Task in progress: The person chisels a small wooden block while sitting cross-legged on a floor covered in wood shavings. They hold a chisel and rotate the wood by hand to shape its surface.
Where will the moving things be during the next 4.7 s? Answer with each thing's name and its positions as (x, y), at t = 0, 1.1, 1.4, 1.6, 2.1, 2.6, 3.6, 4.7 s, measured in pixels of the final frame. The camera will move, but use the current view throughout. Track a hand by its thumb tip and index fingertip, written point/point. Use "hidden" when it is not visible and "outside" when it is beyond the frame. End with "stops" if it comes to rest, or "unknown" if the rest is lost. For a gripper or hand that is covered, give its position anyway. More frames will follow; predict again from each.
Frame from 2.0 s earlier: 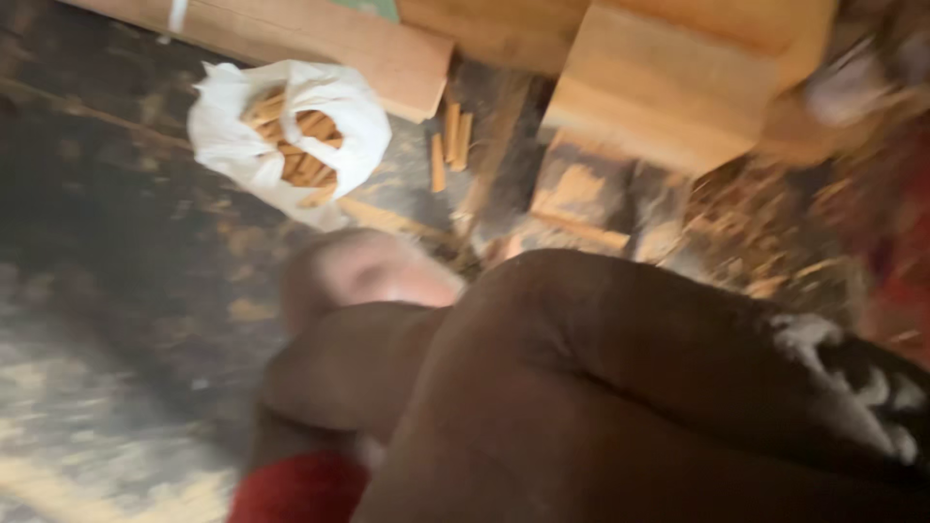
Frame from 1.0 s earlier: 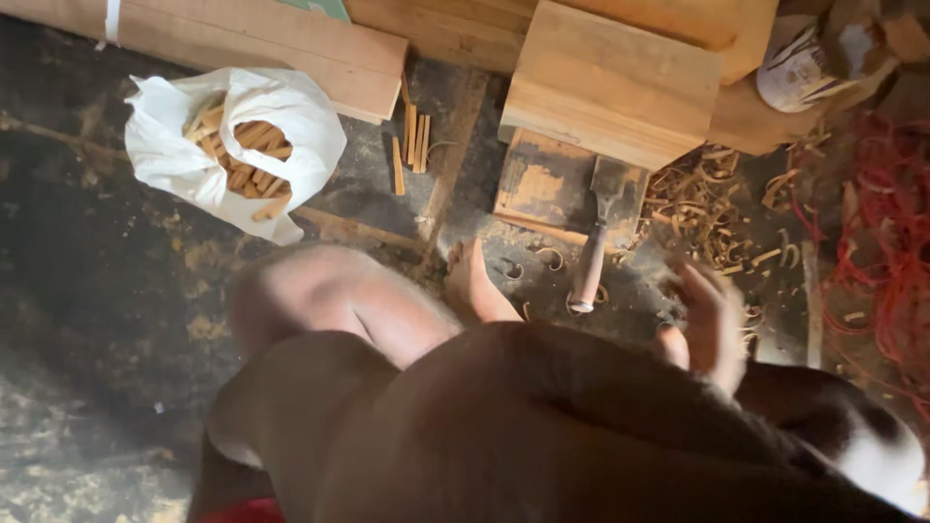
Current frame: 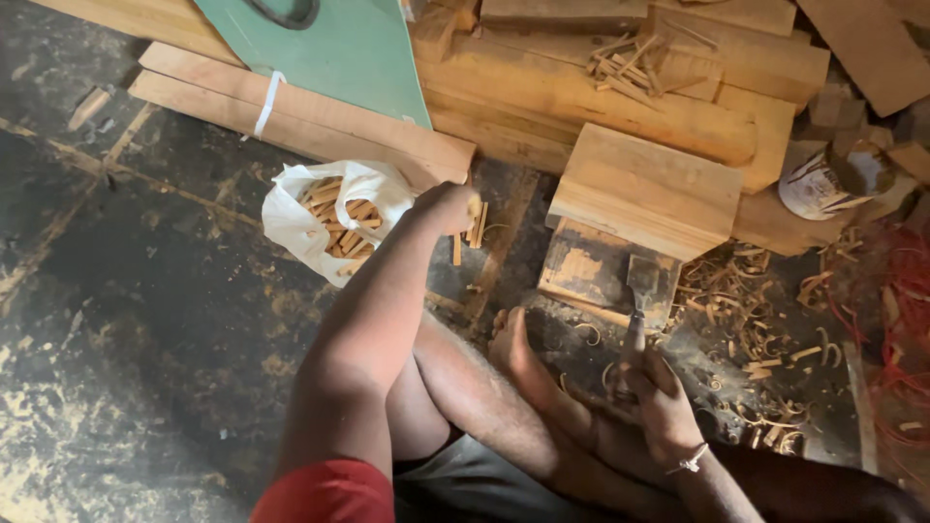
wide-blade chisel: (638, 312) (639, 319) (639, 318) (643, 317) (644, 322) (671, 334) (668, 326) (696, 309)
small wooden stick: hidden hidden hidden hidden hidden (553, 160) (629, 264) (636, 266)
bunch of small wooden sticks: (475, 222) (475, 218) (475, 220) (478, 221) (497, 200) (540, 152) (623, 241) (624, 291)
left hand: (478, 215)/(483, 206) (472, 235)/(473, 197) (473, 201)/(471, 204) (471, 210)/(474, 209) (491, 202)/(490, 193) (541, 156)/(549, 140) (629, 261)/(623, 236) (606, 297)/(605, 293)
right hand: (628, 372)/(625, 361) (616, 364)/(614, 354) (618, 365)/(616, 350) (619, 364)/(618, 343) (619, 369)/(617, 349) (623, 368)/(625, 351) (624, 374)/(625, 368) (635, 352)/(633, 359)

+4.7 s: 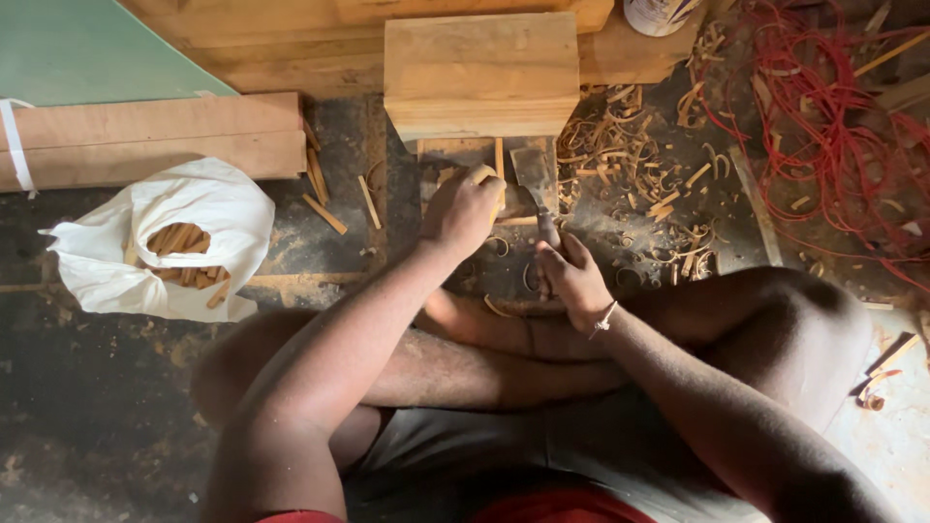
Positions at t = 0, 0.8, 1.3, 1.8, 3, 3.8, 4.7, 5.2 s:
wide-blade chisel: (543, 212) (528, 239) (513, 224) (512, 162) (510, 161) (527, 180) (536, 190) (639, 200)
small wooden stick: (500, 164) (505, 152) (505, 152) (505, 152) (505, 152) (505, 152) (516, 148) (535, 177)
bunch of small wooden sticks: (494, 200) (563, 291) (561, 265) (562, 194) (561, 193) (565, 230) (501, 198) (509, 211)
left hand: (495, 203)/(492, 199) (583, 287)/(566, 286) (581, 262)/(556, 268) (582, 189)/(570, 192) (584, 194)/(571, 200) (589, 214)/(573, 223) (510, 195)/(507, 163) (536, 209)/(540, 192)
right hand: (540, 248)/(542, 255) (523, 316)/(527, 309) (519, 303)/(523, 304) (514, 237)/(517, 238) (513, 243)/(515, 247) (524, 269)/(526, 255) (518, 230)/(539, 182) (608, 237)/(645, 192)

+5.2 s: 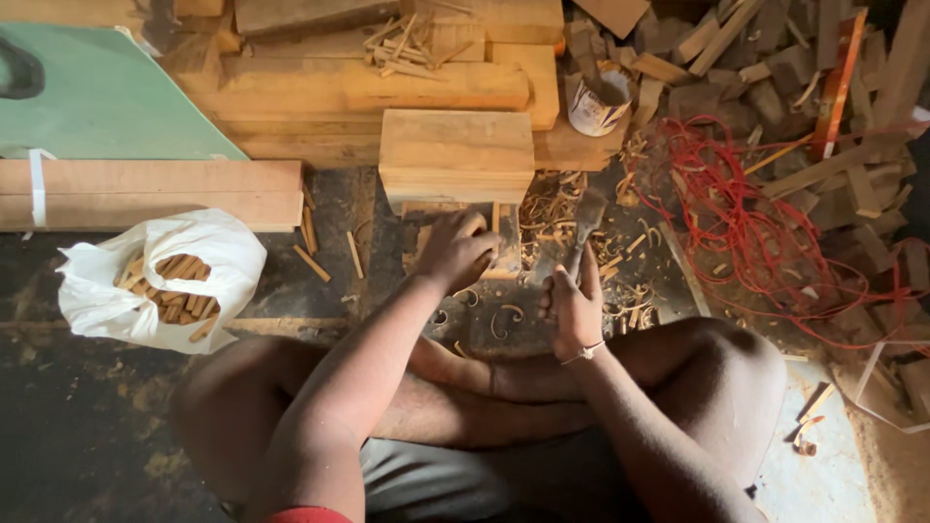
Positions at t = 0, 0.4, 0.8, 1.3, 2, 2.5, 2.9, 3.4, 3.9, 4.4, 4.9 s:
wide-blade chisel: (580, 243) (520, 251) (510, 264) (513, 266) (480, 245) (477, 235) (483, 228) (497, 212) (568, 249) (680, 327) (688, 412)
small wooden stick: (496, 225) (477, 211) (471, 207) (475, 211) (485, 222) stops
bunch of small wooden sticks: (474, 253) (468, 247) (462, 239) (467, 246) (519, 288) (519, 272) (520, 266) (521, 222) (476, 220) (473, 267) (462, 275)
left hand: (496, 252)/(500, 237) (479, 240)/(485, 227) (475, 234)/(475, 215) (483, 235)/(477, 211) (527, 288)/(515, 288) (528, 274)/(516, 273) (532, 269)/(519, 270) (536, 228)/(529, 227) (486, 205)/(488, 188) (473, 264)/(478, 237) (467, 274)/(470, 257)
right hand: (556, 272)/(584, 238) (508, 284)/(526, 248) (496, 304)/(518, 261) (494, 307)/(518, 265) (475, 318)/(481, 326) (474, 308)/(478, 316) (481, 295)/(485, 309) (483, 260)/(482, 260) (547, 290)/(570, 245) (656, 378)/(669, 320) (661, 463)/(678, 387)

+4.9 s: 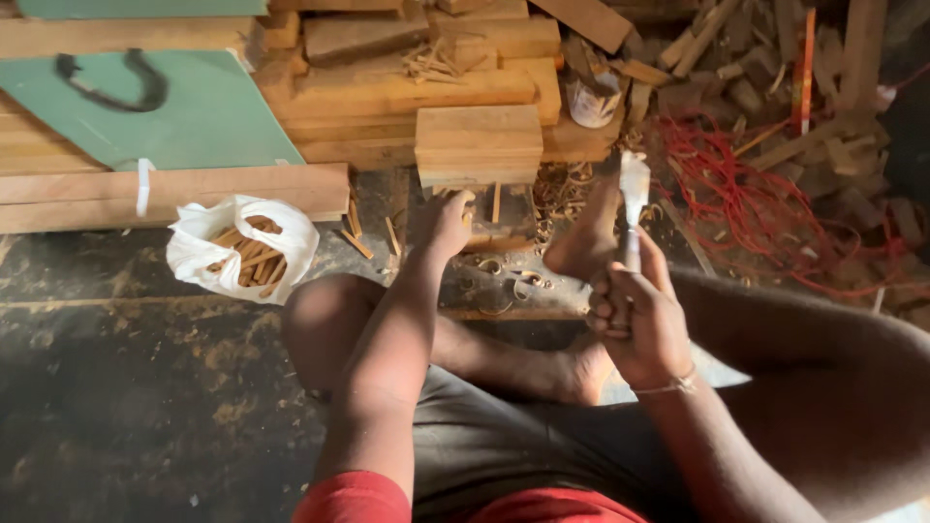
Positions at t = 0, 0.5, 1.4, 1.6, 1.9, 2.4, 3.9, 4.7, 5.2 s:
wide-blade chisel: (632, 232) (519, 234) (528, 203) (518, 217) (522, 221) (519, 227) (489, 206) (526, 195) (519, 203)
small wooden stick: (496, 202) (496, 202) (496, 202) (496, 202) (485, 207) (481, 203) (466, 170) (477, 186) (464, 180)
bunch of small wooden sticks: (465, 212) (455, 210) (475, 206) (464, 207) (473, 208) (476, 218) (514, 189) (471, 211) (452, 203)
left hand: (469, 211)/(470, 197) (450, 206)/(464, 177) (490, 200)/(480, 202) (477, 201)/(472, 185) (481, 201)/(478, 184) (480, 208)/(479, 193) (531, 190)/(526, 194) (483, 208)/(470, 192) (456, 192)/(451, 189)
right hand: (616, 270)/(626, 222) (513, 262)/(516, 238) (525, 228)/(527, 209) (515, 243)/(517, 221) (515, 249)/(523, 224) (513, 251)/(520, 225) (486, 237)/(488, 239) (506, 231)/(532, 195) (503, 239)/(524, 204)

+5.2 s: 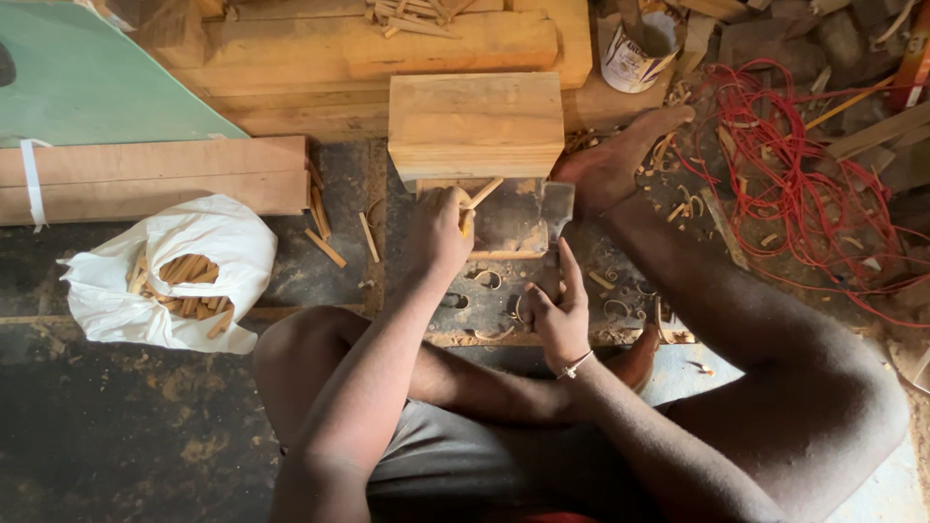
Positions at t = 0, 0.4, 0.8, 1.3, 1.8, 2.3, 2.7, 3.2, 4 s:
wide-blade chisel: (555, 241) (536, 254) (535, 251) (536, 250) (537, 253) (518, 255) (496, 247) stops
bunch of small wooden sticks: (465, 224) (476, 228) (483, 232) (489, 249) (497, 247) (539, 306) (535, 296) stops
left hand: (472, 207)/(465, 207) (493, 217)/(484, 225) (491, 224)/(489, 225) (485, 229)/(490, 225) (499, 233)/(499, 214) (558, 297)/(547, 291) (556, 296)/(535, 297) stops
right hand: (530, 292)/(562, 240) (518, 296)/(545, 247) (518, 295)/(543, 245) (516, 294)/(541, 245) (517, 299)/(542, 249) (507, 329)/(515, 316) (495, 333)/(500, 331) stops

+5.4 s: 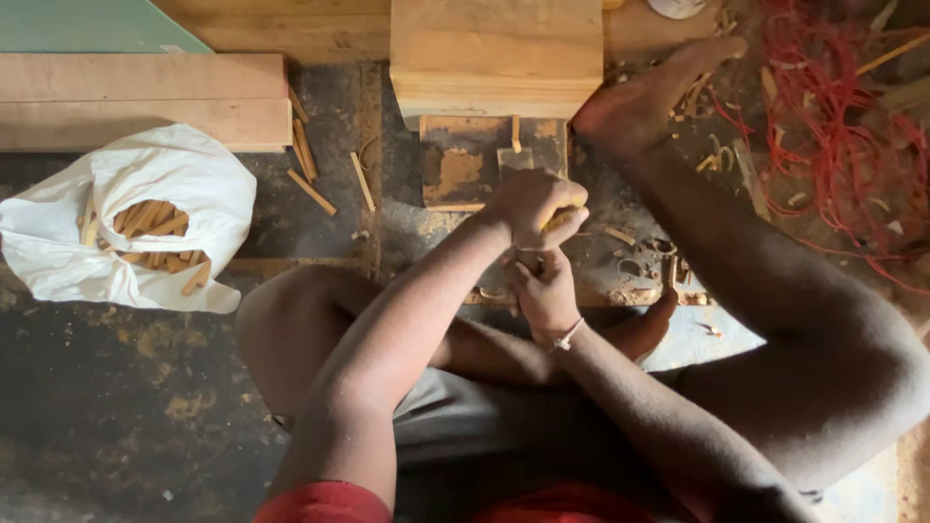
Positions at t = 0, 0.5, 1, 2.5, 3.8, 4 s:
wide-blade chisel: (519, 174) (543, 221) (559, 217) (521, 198) (585, 187) (590, 209)
bunch of small wooden sticks: (559, 219) (541, 225) (561, 267) (567, 243) (561, 282) (504, 256)
left hand: (581, 218)/(560, 215) (570, 201)/(555, 203) (582, 255)/(569, 257) (584, 245)/(566, 242) (593, 269)/(591, 258) (542, 233)/(543, 230)
right hand: (508, 264)/(515, 254) (533, 260)/(553, 218) (534, 301)/(552, 264) (514, 284)/(514, 280) (561, 251)/(584, 218) (555, 250)/(595, 205)

